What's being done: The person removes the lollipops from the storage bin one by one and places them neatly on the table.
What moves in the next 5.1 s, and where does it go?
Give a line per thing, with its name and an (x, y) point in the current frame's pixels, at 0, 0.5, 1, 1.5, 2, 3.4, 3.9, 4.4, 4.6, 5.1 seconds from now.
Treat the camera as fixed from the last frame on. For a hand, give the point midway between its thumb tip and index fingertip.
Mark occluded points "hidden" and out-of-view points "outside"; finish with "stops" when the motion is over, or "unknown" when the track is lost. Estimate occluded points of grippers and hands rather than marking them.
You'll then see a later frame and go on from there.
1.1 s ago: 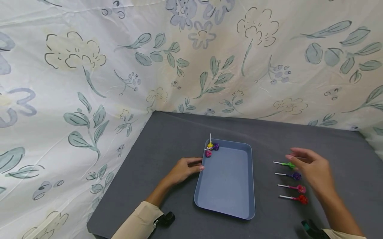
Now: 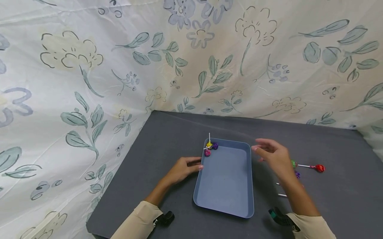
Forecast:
purple lollipop: (214, 147) (214, 147) (214, 147) (214, 147) (214, 147) (213, 149) (213, 150) (214, 149) (215, 148) (222, 147)
right hand: (257, 144) (249, 141) (238, 141) (229, 142) (223, 143) (216, 148) (215, 150) (216, 150) (217, 150) (223, 147)

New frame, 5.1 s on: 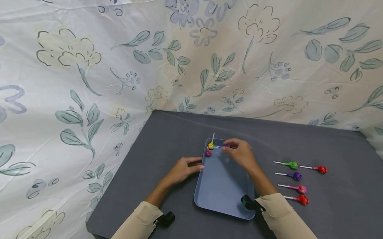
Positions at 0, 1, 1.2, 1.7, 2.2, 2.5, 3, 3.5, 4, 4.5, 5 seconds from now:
purple lollipop: (224, 147) (247, 150) (253, 153) (266, 157) (282, 164) (293, 168) (308, 172) (321, 176) (326, 177) stops
right hand: (225, 146) (247, 149) (253, 151) (267, 155) (282, 162) (292, 166) (310, 169) (326, 174) (333, 177) stops

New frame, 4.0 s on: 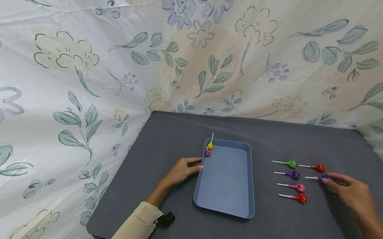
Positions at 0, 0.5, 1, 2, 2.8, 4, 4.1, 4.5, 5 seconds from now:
right hand: (330, 178) (329, 178) (331, 177) (313, 162) (280, 154) (241, 143) (239, 143) (229, 142) (218, 147)

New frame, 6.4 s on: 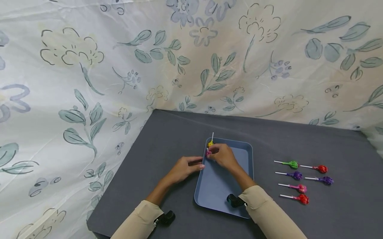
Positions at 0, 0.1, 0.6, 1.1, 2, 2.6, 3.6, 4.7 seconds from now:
pink lollipop: (208, 153) (209, 153) (214, 150) (223, 152) (253, 157) (277, 167) (315, 179) (332, 189)
right hand: (210, 154) (210, 154) (215, 154) (224, 152) (253, 155) (278, 163) (318, 173) (337, 188)

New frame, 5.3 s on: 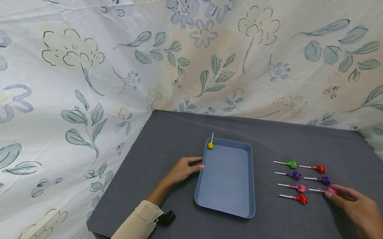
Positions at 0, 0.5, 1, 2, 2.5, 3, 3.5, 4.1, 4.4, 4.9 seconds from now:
right hand: (334, 191) (336, 182) (305, 167) (263, 150) (250, 144) (237, 142) (227, 141) (217, 143) (213, 145) (211, 147)

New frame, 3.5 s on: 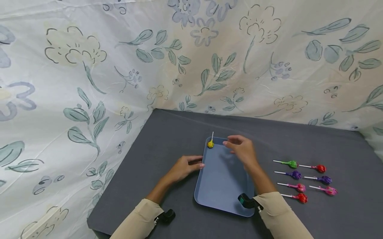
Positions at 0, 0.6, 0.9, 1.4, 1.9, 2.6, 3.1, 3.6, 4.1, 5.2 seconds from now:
yellow lollipop: (211, 143) (211, 143) (211, 143) (210, 144) (209, 147) (213, 145) (225, 143) (242, 150) (262, 159) (298, 180)
right hand: (228, 140) (218, 142) (214, 144) (211, 146) (211, 148) (215, 146) (226, 145) (243, 149) (263, 157) (299, 177)

